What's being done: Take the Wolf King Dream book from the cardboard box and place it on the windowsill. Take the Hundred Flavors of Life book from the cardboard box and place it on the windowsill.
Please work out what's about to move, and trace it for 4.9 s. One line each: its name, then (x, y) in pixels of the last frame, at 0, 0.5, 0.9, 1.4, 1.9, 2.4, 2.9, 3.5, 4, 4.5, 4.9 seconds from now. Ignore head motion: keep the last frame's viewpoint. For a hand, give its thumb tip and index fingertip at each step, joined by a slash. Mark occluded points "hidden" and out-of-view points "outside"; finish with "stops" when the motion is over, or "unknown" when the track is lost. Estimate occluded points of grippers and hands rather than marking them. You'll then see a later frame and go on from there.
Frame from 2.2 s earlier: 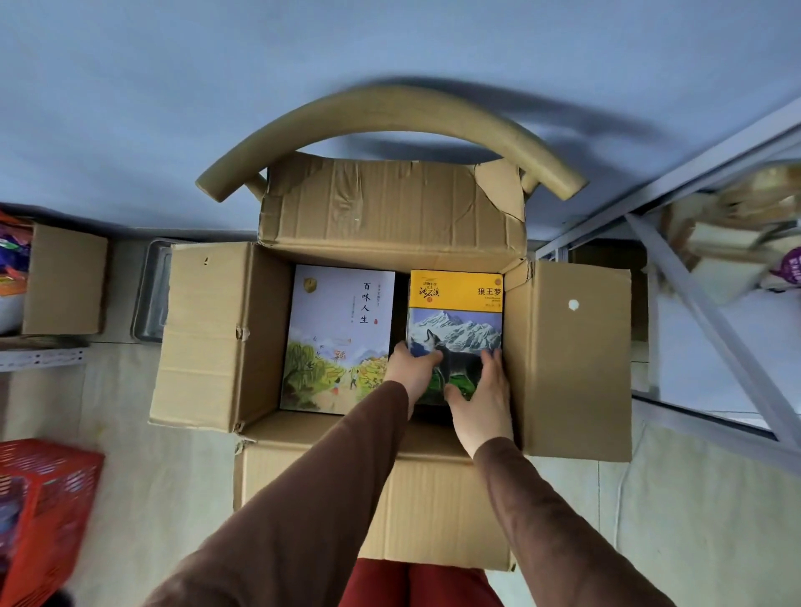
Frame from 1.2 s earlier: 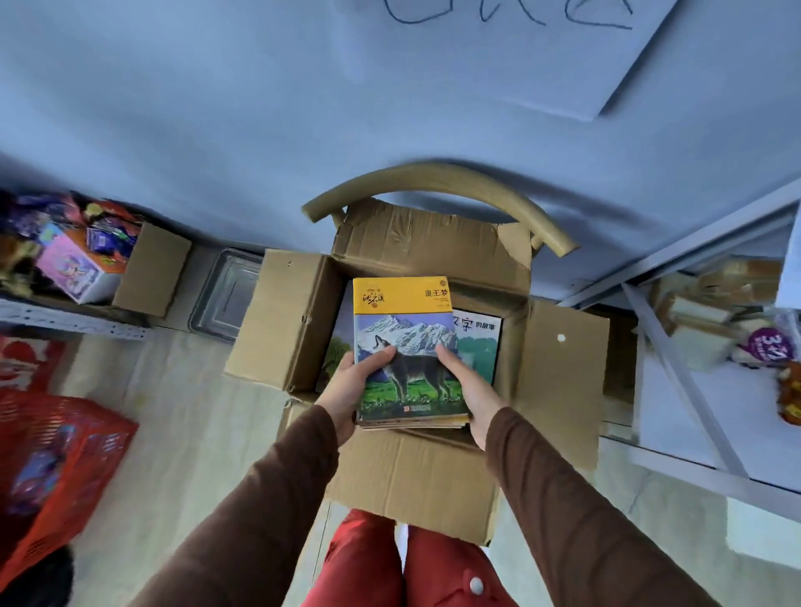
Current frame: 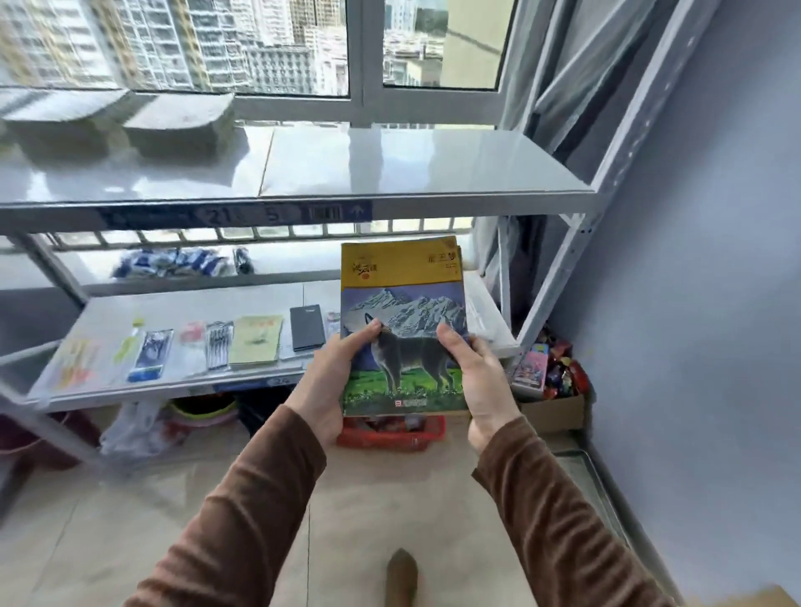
stack of yellow Wolf King Dream books: (404, 327) (319, 175) (288, 134) (302, 123) (299, 115) (289, 120) (289, 127) (291, 128) (291, 128) hidden hidden
left hand: (384, 325)/(393, 343) (302, 170)/(303, 182) (268, 124)/(274, 144) (281, 129)/(269, 102) (281, 141)/(277, 120) (266, 132)/(271, 124) (266, 138)/(259, 131) (295, 134)/(300, 120) (382, 262)/(393, 250) (645, 598)/(655, 570) outside
right hand: (440, 324)/(439, 333) (342, 171)/(347, 190) (306, 129)/(312, 145) (319, 131)/(325, 110) (316, 135)/(324, 132) (300, 121)/(304, 126) (308, 123)/(307, 128) (338, 142)/(345, 135) (423, 289)/(442, 276) outside outside

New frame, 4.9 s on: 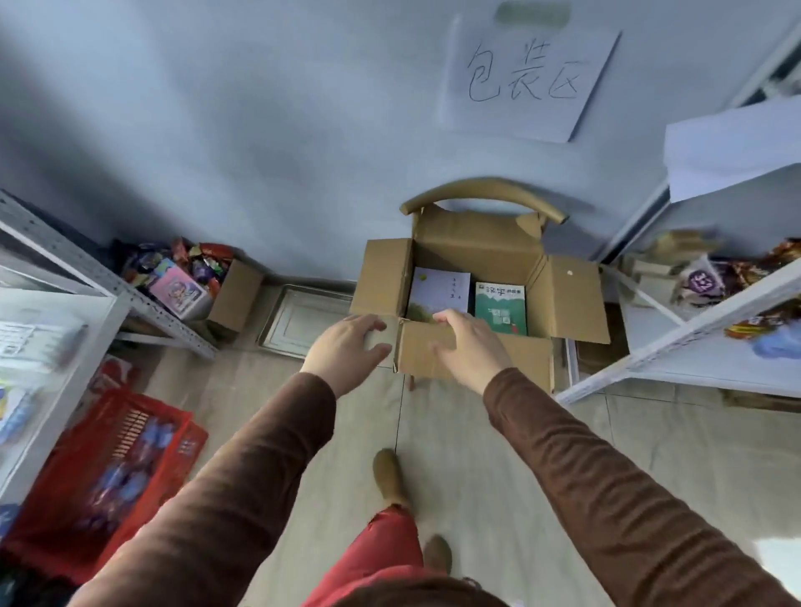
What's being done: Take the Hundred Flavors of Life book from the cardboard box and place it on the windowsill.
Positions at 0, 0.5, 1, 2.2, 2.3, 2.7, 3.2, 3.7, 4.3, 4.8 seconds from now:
stack of lavender Hundred Flavors of Life books: (439, 294) (439, 294) (439, 301) (443, 302) (447, 303) (457, 297) (437, 243) (110, 282) outside outside
left hand: (387, 345)/(383, 327) (437, 298)/(431, 287) (437, 310)/(429, 302) (436, 308)/(412, 294) (437, 307)/(414, 305) (448, 303)/(446, 316) (426, 259)/(426, 271) (100, 311)/(130, 319) outside outside
right hand: (432, 342)/(436, 318) (466, 298)/(475, 291) (451, 318)/(464, 325) (446, 311)/(453, 323) (449, 310)/(453, 324) (463, 303)/(464, 310) (449, 241)/(452, 249) (148, 267)/(163, 276) outside outside

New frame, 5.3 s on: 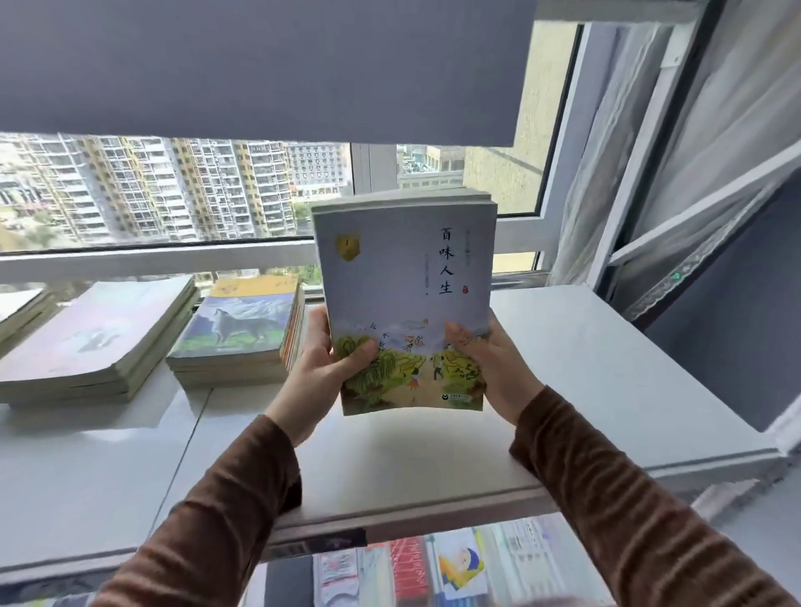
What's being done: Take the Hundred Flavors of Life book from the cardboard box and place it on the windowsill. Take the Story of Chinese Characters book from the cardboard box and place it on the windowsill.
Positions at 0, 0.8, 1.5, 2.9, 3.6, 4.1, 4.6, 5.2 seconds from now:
stack of lavender Hundred Flavors of Life books: (407, 304) (409, 313) (374, 312) stops
left hand: (374, 346)/(356, 310) (380, 374)/(355, 322) (340, 336)/(327, 323) (493, 539)/(500, 490) unknown
right hand: (442, 320)/(443, 299) (444, 369)/(448, 338) (392, 323)/(397, 327) (578, 560)/(589, 537) unknown

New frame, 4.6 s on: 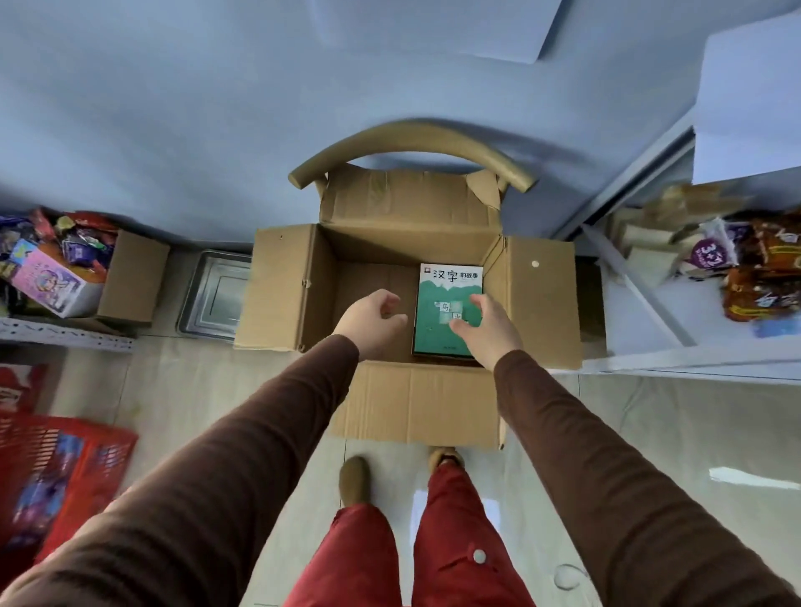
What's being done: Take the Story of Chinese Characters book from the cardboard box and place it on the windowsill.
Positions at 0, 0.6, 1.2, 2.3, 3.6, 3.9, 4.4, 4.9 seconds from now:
stack of green Story of Chinese Characters books: (448, 310) (449, 307) (443, 304) outside hidden hidden hidden hidden
left hand: (405, 316)/(397, 302) (429, 325)/(416, 326) (432, 313)/(421, 310) outside unknown
right hand: (452, 318)/(471, 295) (448, 328)/(469, 313) (450, 321)/(471, 312) outside unknown

